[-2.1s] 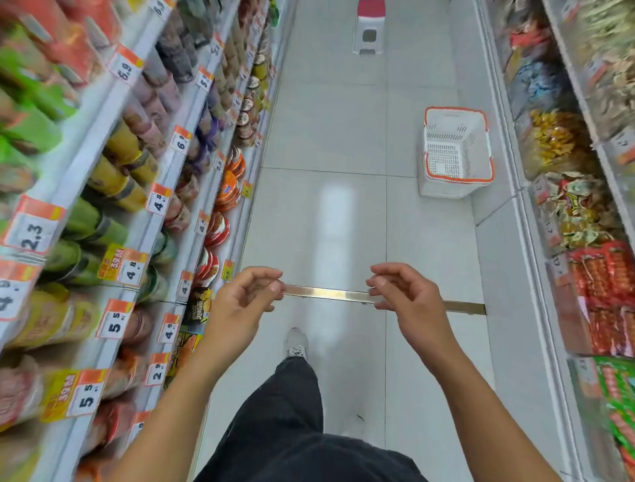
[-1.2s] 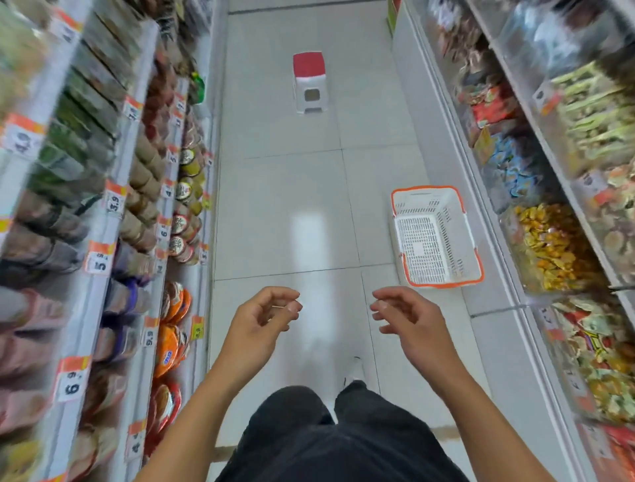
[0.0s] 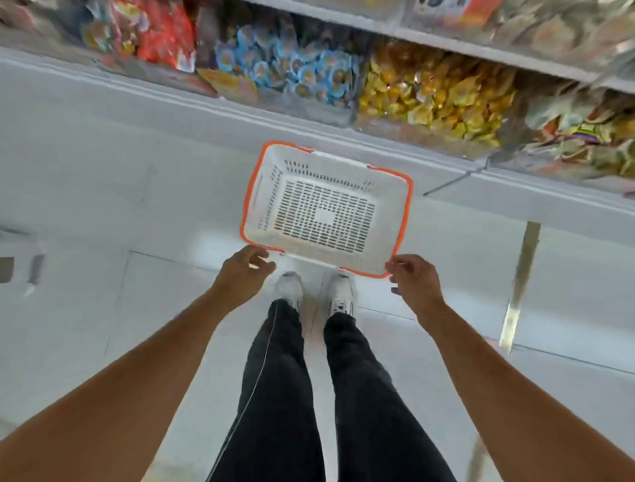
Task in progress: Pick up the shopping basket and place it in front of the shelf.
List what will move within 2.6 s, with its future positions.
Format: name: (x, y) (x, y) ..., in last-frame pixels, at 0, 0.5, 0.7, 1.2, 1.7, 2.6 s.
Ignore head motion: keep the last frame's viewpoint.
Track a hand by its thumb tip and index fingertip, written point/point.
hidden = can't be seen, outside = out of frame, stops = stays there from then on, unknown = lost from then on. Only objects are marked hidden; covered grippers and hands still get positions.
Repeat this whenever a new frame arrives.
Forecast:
white shopping basket with orange handles: (325, 211) (326, 207) (319, 208) (88, 251) outside outside
left hand: (275, 263)/(269, 257) (253, 208)/(245, 207) (238, 211)/(234, 210) outside outside outside
right hand: (387, 266)/(389, 264) (394, 237)/(398, 237) (398, 236)/(400, 238) (291, 182)/(298, 177) outside outside

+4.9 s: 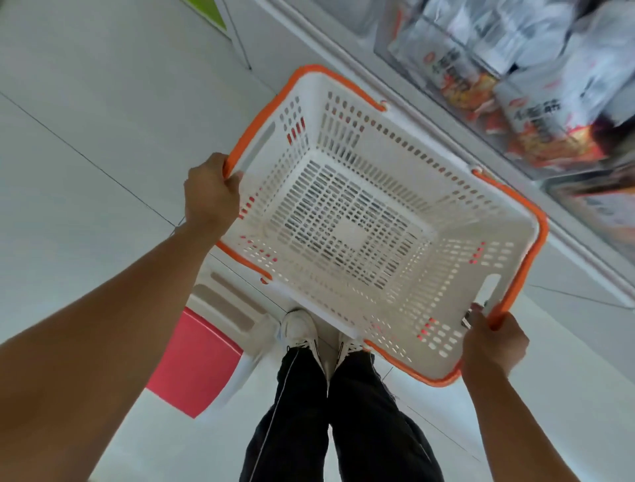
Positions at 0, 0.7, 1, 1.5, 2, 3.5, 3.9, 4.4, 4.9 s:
white shopping basket with orange handles: (365, 227) (30, 131) outside (33, 24) (130, 60) (180, 50) stops
white shopping basket with orange handles: hidden (429, 248) (429, 248) (429, 248) (429, 248) (352, 235) (336, 210) (333, 199) (333, 199)
clear plastic shelf bin: (526, 94) (526, 94) (526, 94) (526, 94) (526, 94) (526, 94) (526, 94) (526, 94) (545, 30)
left hand: (239, 170)/(230, 167) outside outside outside (67, 94)/(63, 94) (287, 190)/(270, 165) (260, 127)/(267, 120) (377, 128)/(389, 115) (423, 60)/(443, 32)
right hand: (479, 309)/(478, 322) (264, 218)/(280, 206) (79, 117)/(94, 121) (86, 114)/(110, 108) (173, 147)/(182, 136) (438, 289)/(459, 300) (407, 286)/(411, 287) (412, 141)/(435, 124) (491, 116)/(500, 97)

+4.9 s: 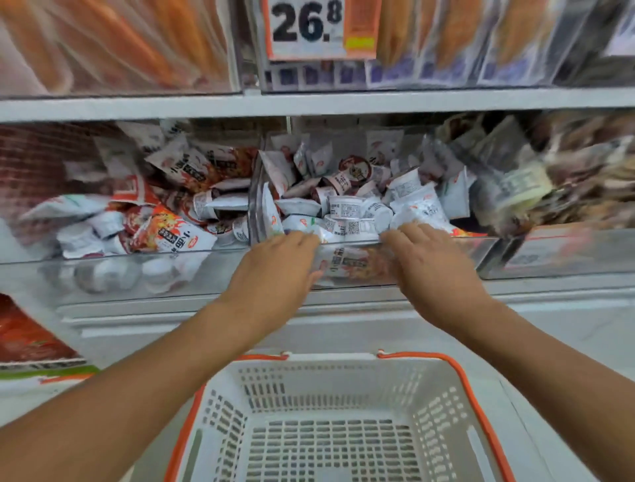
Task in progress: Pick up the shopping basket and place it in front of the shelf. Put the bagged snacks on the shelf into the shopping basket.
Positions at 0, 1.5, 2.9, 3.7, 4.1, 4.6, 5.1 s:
clear plastic shelf bin: (367, 214) (378, 245) stops
handful of white and orange snack packets: hidden (282, 195) outside (303, 444) stops
white and orange snack packet: hidden (406, 228) outside (390, 455) stops
handful of small white snack cups: hidden hidden hidden hidden (346, 235) (332, 230) (319, 222)
left hand: (321, 266)/(318, 244) (272, 257)/(284, 216) outside/(301, 476) (392, 273)/(371, 218) (362, 261)/(352, 239) (333, 255)/(326, 236) (331, 248)/(331, 205)
right hand: (398, 263)/(391, 250) (407, 279)/(394, 230) outside (409, 274)/(419, 198) (401, 259)/(408, 231) (388, 245)/(390, 221) (387, 231)/(387, 205)

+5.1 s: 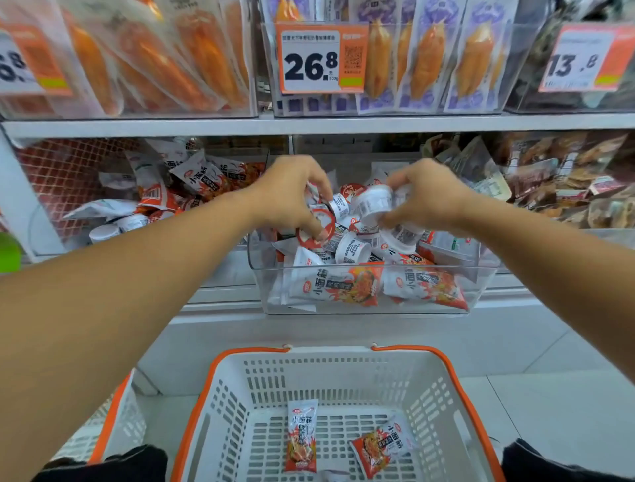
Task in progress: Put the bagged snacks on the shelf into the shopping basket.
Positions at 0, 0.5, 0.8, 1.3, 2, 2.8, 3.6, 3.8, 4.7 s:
handful of small white snack cups: (319, 219) outside outside hidden hidden hidden hidden hidden hidden
handful of small white snack cups: (387, 217) outside outside outside outside outside hidden hidden hidden
handful of white and orange snack packets: hidden hidden hidden hidden (303, 233) (311, 292) (257, 465) stops
handful of snack packets and cups: hidden hidden hidden hidden (407, 249) (406, 256) outside stops
left hand: (329, 240)/(329, 205) outside (311, 468)/(319, 438) (340, 248)/(334, 193) (312, 248)/(321, 200) (312, 297)/(335, 269) (371, 278)/(373, 286) (355, 239)/(347, 214) (328, 257)/(330, 232)
right hand: (376, 226)/(375, 205) outside outside (407, 242)/(423, 204) (385, 264)/(379, 223) (414, 289)/(374, 236) (385, 344)/(371, 347) (392, 206)/(391, 197) (375, 232)/(375, 233)

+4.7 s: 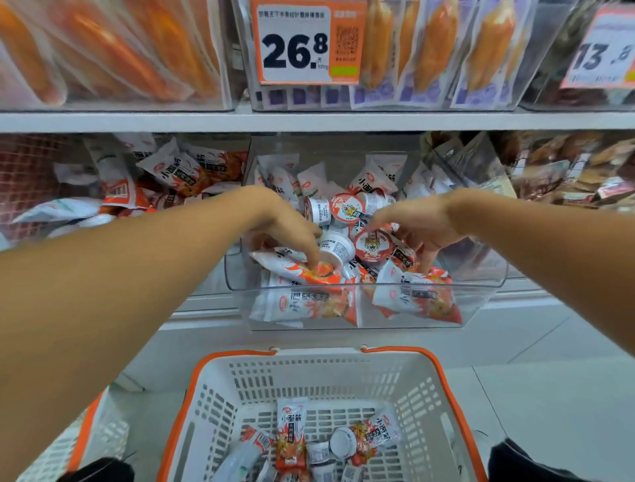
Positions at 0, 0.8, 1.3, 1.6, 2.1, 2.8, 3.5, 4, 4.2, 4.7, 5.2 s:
handful of white and orange snack packets: (293, 266) (288, 253) (254, 315) outside outside hidden hidden hidden hidden hidden hidden
handful of snack packets and cups: (387, 258) (393, 227) (398, 205) (375, 379) (330, 466) (330, 466) (330, 466) (330, 466) (330, 466) hidden hidden
handful of white and orange snack packets: hidden hidden hidden hidden hidden (317, 300) (314, 274) (315, 223) (316, 220) (268, 457) (279, 452)
handful of snack packets and cups: hidden hidden hidden hidden hidden hidden (409, 274) (418, 231) (429, 240) outside outside
left hand: (316, 267)/(319, 234) (303, 242)/(310, 228) (282, 279)/(304, 257) (263, 478)/(291, 471) (280, 421)/(283, 412) (312, 308)/(287, 271) (310, 279)/(306, 259) (306, 217)/(312, 201) (299, 217)/(309, 199) (259, 476)/(268, 441) (325, 300)/(319, 317)
right hand: (367, 240)/(367, 236) (381, 230)/(373, 199) (385, 210)/(386, 134) (355, 418)/(359, 371) (342, 468)/(332, 456) (329, 272)/(340, 219) (378, 288)/(392, 268) (390, 239)/(399, 217) (407, 262)/(400, 222) outside/(358, 474) (371, 342)/(367, 345)

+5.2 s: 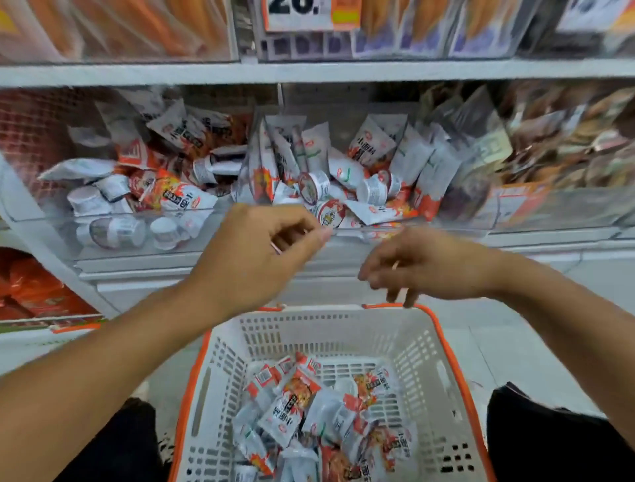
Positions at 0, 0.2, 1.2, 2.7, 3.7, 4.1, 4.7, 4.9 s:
handful of snack packets and cups: hidden (375, 197) (363, 200) (366, 380) stops
handful of snack packets and cups: hidden hidden hidden hidden (331, 213) (329, 201) (326, 154) (324, 177)
handful of white and orange snack packets: (427, 171) (427, 171) (427, 171) (427, 171) (407, 174) (405, 177) (398, 153) (432, 174)
left hand: (329, 230)/(324, 246) (335, 185)/(334, 144) (302, 220)/(313, 200) (336, 243)/(338, 241) (359, 226)/(347, 203) (338, 217)/(334, 190) (325, 180)/(322, 153) (326, 206)/(327, 174)
right hand: (370, 277)/(367, 282) (376, 195)/(381, 153) (377, 227)/(363, 195) (356, 296)/(339, 291) (413, 182)/(404, 157) (426, 181)/(413, 161) (404, 187)/(423, 172) (442, 227)/(456, 214)

